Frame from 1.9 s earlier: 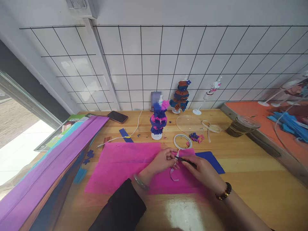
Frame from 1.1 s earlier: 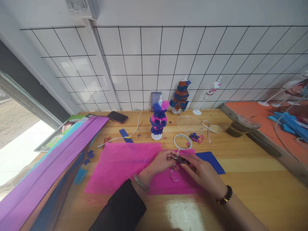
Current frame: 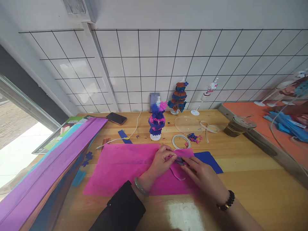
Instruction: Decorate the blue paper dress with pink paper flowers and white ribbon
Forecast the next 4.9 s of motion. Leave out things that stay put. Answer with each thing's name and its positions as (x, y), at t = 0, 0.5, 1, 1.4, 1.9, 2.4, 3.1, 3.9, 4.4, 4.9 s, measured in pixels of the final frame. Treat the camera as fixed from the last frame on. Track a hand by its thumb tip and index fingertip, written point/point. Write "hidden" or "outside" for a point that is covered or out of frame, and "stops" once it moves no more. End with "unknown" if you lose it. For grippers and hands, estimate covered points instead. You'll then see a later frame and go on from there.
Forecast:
black and gold scissors: (181, 162) (208, 161) (218, 171) stops
left hand: (176, 156)/(178, 158) (166, 147)/(170, 146) (171, 156)/(171, 151) (171, 156)/(173, 153) (170, 157)/(174, 154) (171, 159)/(178, 158) (169, 158)/(176, 158) (170, 160)/(176, 161) (168, 159)/(175, 158) (169, 156)/(174, 154)
right hand: (185, 167)/(180, 159) (207, 163)/(206, 160) (180, 156)/(176, 149) (174, 154)/(171, 152) (174, 154)/(171, 153) (172, 155)/(170, 154) (173, 155)/(168, 154) (172, 155)/(167, 154) (173, 155)/(169, 153) (174, 153)/(169, 150)

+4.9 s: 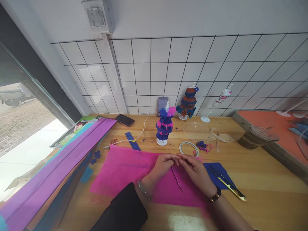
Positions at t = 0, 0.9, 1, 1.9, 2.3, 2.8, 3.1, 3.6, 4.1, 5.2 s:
thin white ribbon strip: (176, 178) (174, 172) (174, 171) (173, 167) stops
left hand: (175, 163)/(181, 161) (176, 149)/(175, 143) (175, 143)/(173, 138) (173, 136)/(170, 137) (170, 136)/(169, 138) stops
right hand: (181, 161)/(176, 157) (183, 158)/(181, 151) (183, 156)/(183, 153) (174, 134)/(180, 138) (173, 133)/(179, 136) (172, 132)/(178, 135) (172, 133)/(179, 133) (174, 133)/(177, 133) (174, 133)/(176, 133) (174, 132)/(174, 134)

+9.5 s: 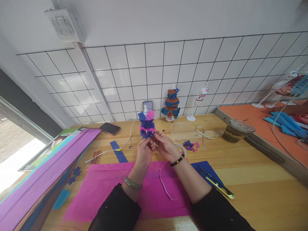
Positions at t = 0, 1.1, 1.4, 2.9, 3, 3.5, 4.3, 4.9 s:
thin white ribbon strip: (160, 173) (157, 173) (157, 174) (154, 175) (154, 175) (151, 179) stops
large pink paper sheet: (122, 180) (122, 180) (122, 180) (122, 180) (122, 180) (122, 180) (128, 199) (129, 203)
left hand: (150, 138)/(149, 141) (148, 138)/(147, 141) (147, 139)/(147, 142) (146, 140)/(143, 140) (146, 141)/(142, 140) (121, 140)/(122, 141) (116, 169)/(119, 165) (110, 190)/(115, 193)
right hand: (156, 135)/(156, 133) (154, 135)/(154, 132) (157, 136)/(159, 134) (157, 138)/(158, 133) (159, 137)/(159, 132) (159, 146)/(156, 154) (133, 195)/(141, 199) (142, 179)/(136, 172)

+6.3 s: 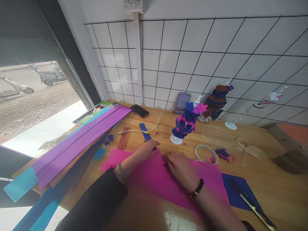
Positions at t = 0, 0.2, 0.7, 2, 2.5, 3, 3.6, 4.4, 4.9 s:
black and gold scissors: (250, 203) (250, 203) (250, 203) (250, 203) (250, 203) (250, 203) (250, 203) (250, 203) (248, 196)
small pink paper flower: hidden hidden hidden (158, 152) (159, 151) (160, 146) (160, 146) (161, 147) (159, 138)
left hand: (157, 150)/(160, 145) (156, 149)/(159, 145) (154, 149)/(159, 143) (157, 149)/(159, 141) (155, 151)/(161, 142) (155, 152)/(161, 142) (157, 152)/(163, 137) (161, 149)/(162, 136) (158, 141)/(156, 137)
right hand: (166, 159)/(164, 160) (164, 153)/(163, 156) (164, 153)/(162, 155) (162, 151)/(161, 155) (164, 150)/(162, 155) (163, 147)/(162, 145) (165, 146)/(163, 139) (164, 145)/(163, 140) (219, 166)/(217, 161)

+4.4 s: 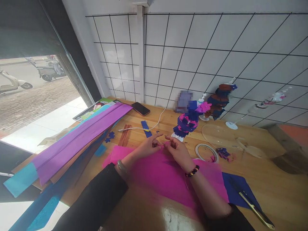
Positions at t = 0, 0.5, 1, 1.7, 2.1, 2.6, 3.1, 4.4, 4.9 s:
black and gold scissors: (248, 201) (248, 194) (247, 189) (184, 166) (183, 167) (183, 167) (182, 166) (182, 166) (188, 167)
small pink paper flower: (162, 145) (161, 136) (165, 146) (173, 157) (175, 160) (175, 160) (175, 160) (175, 160) (171, 157)
left hand: (162, 147)/(163, 134) (160, 139)/(157, 135) (166, 145)/(165, 145) (174, 156)/(173, 158) (176, 162)/(174, 162) (175, 163)/(173, 164) (175, 162)/(173, 164) (176, 161)/(174, 163) (171, 157)/(168, 163)
right hand: (165, 143)/(164, 138) (220, 165)/(218, 160) (257, 207)/(247, 193) (184, 168)/(178, 165) (183, 169)/(176, 168) (183, 170)/(179, 176) (183, 170)/(178, 173) (183, 169)/(176, 169) (185, 170)/(178, 165)

